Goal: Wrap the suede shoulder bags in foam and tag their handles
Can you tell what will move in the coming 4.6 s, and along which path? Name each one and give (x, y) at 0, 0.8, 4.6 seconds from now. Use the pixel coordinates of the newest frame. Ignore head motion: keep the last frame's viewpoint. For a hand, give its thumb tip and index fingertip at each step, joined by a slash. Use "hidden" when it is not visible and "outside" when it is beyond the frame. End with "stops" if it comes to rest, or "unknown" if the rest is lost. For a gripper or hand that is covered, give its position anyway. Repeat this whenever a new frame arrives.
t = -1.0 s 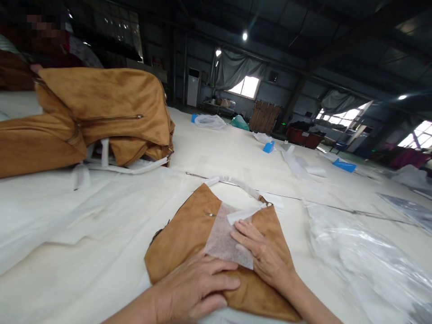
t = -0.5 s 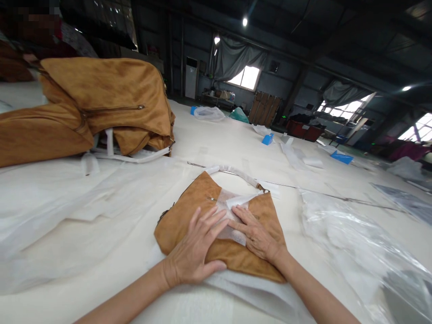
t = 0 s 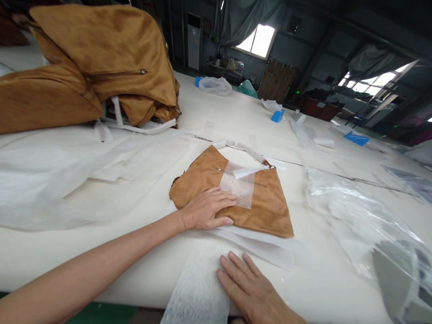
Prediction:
tan suede shoulder bag: (233, 196) (232, 191) (225, 189)
translucent foam wrapping strip: (238, 187) (232, 197) (233, 190)
left hand: (233, 224)/(238, 207) (220, 194)/(222, 206) (234, 220)/(241, 202)
right hand: (235, 313)/(218, 277) (241, 198)/(253, 211) (302, 298)/outside

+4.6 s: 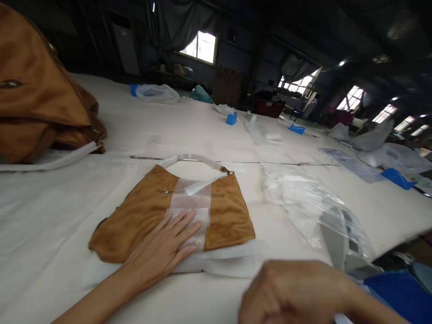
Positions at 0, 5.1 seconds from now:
right hand: outside (274, 277)/(278, 295)

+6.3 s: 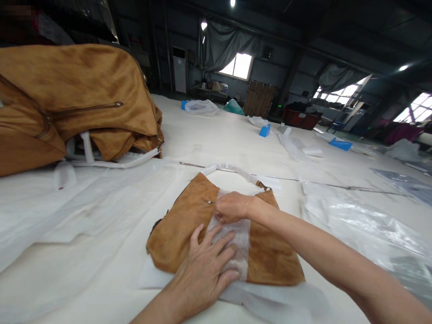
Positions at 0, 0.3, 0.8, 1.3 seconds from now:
translucent foam wrapping strip: (232, 236) (231, 233) (231, 224) (229, 233)
white foam backing sheet: (253, 297) (253, 297) (253, 297) (237, 298)
left hand: (233, 271)/(238, 251) (233, 270)/(238, 249) (235, 270)/(235, 246) (201, 257)/(211, 230)
right hand: (222, 221)/(223, 223) (219, 211)/(218, 207) (235, 249)/(231, 237) (273, 294)/(263, 256)

